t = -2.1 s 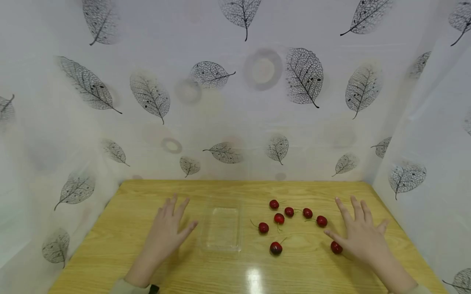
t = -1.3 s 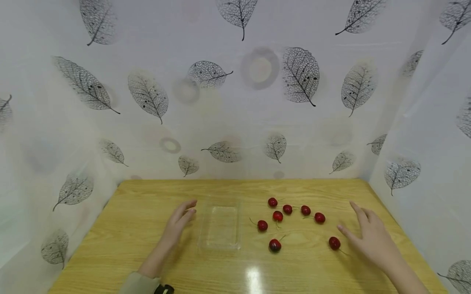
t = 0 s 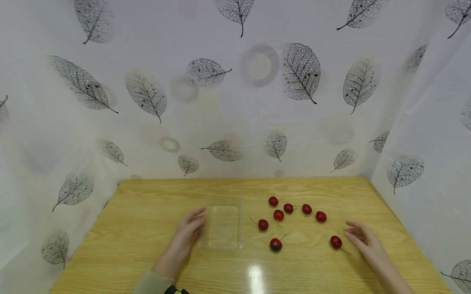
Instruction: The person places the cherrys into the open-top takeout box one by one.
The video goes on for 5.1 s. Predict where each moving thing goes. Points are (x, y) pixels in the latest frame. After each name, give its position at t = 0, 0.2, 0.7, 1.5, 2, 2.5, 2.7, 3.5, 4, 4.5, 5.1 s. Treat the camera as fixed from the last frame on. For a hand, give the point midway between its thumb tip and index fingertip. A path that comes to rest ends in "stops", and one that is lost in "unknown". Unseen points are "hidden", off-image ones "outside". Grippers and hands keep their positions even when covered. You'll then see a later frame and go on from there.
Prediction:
red cherry: (336, 242) (336, 242) (336, 241) (336, 240) (336, 235) (321, 222) (315, 218) (292, 206) (276, 201) (264, 202) (246, 210)
right hand: (347, 227) (341, 233) (334, 239) (334, 240) (334, 234) (319, 222) (312, 218) (289, 207) (273, 201) (262, 202) (244, 210)

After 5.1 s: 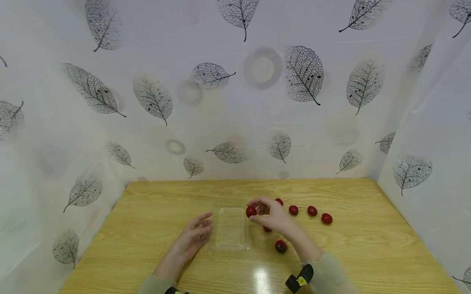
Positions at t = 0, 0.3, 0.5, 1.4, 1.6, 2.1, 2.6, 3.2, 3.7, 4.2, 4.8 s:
red cherry: (251, 212) (243, 216) (240, 220) (234, 232) (234, 234) (235, 236) stops
right hand: (248, 212) (241, 217) (237, 221) (232, 234) (232, 236) (231, 236) (232, 235) (233, 229) (243, 220) (257, 208) (276, 201)

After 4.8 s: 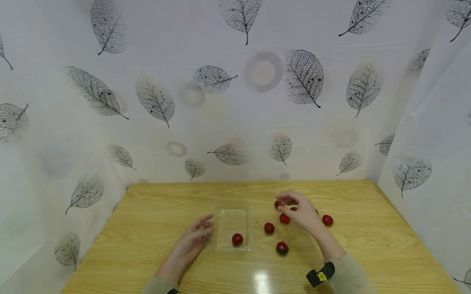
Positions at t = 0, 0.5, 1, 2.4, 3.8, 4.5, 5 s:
red cherry: (327, 220) (327, 220) (327, 220) (327, 220) (328, 219) (327, 217) (318, 211)
right hand: (277, 203) (297, 200) (314, 202) (332, 215) (327, 218) (326, 216) (317, 211)

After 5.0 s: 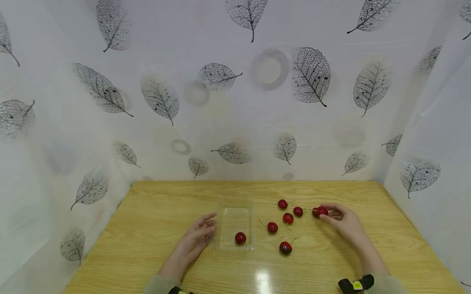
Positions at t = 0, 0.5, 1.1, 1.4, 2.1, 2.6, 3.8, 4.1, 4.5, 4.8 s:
red cherry: (322, 212) (312, 207) (303, 205) (297, 205) (283, 205) (274, 206) (250, 214) (245, 218) (243, 221) (241, 224)
right hand: (321, 211) (311, 206) (301, 204) (296, 205) (282, 204) (273, 205) (249, 215) (244, 219) (242, 223) (240, 226)

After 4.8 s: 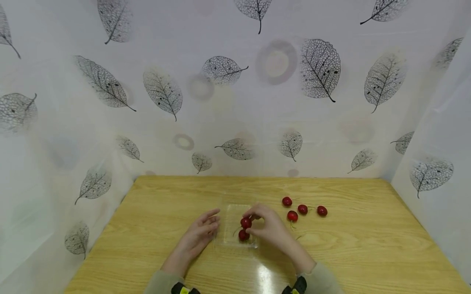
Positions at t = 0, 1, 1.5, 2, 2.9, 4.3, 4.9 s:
red cherry: (246, 223) (246, 226) (231, 231) stops
right hand: (244, 224) (244, 228) (246, 225) (256, 217) (281, 205) (316, 201) (323, 203)

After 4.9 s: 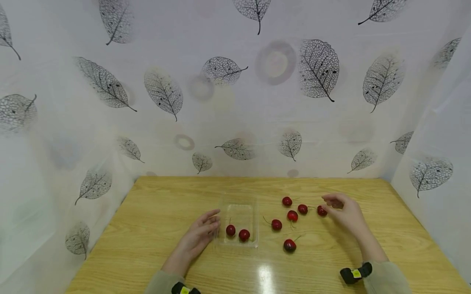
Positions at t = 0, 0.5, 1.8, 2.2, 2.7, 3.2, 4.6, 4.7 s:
red cherry: (322, 211) (322, 211) (322, 211) (322, 210) (321, 207) (315, 203) (281, 205) (278, 205)
right hand: (322, 203) (322, 206) (320, 210) (321, 209) (319, 208) (313, 202) (280, 205) (277, 206)

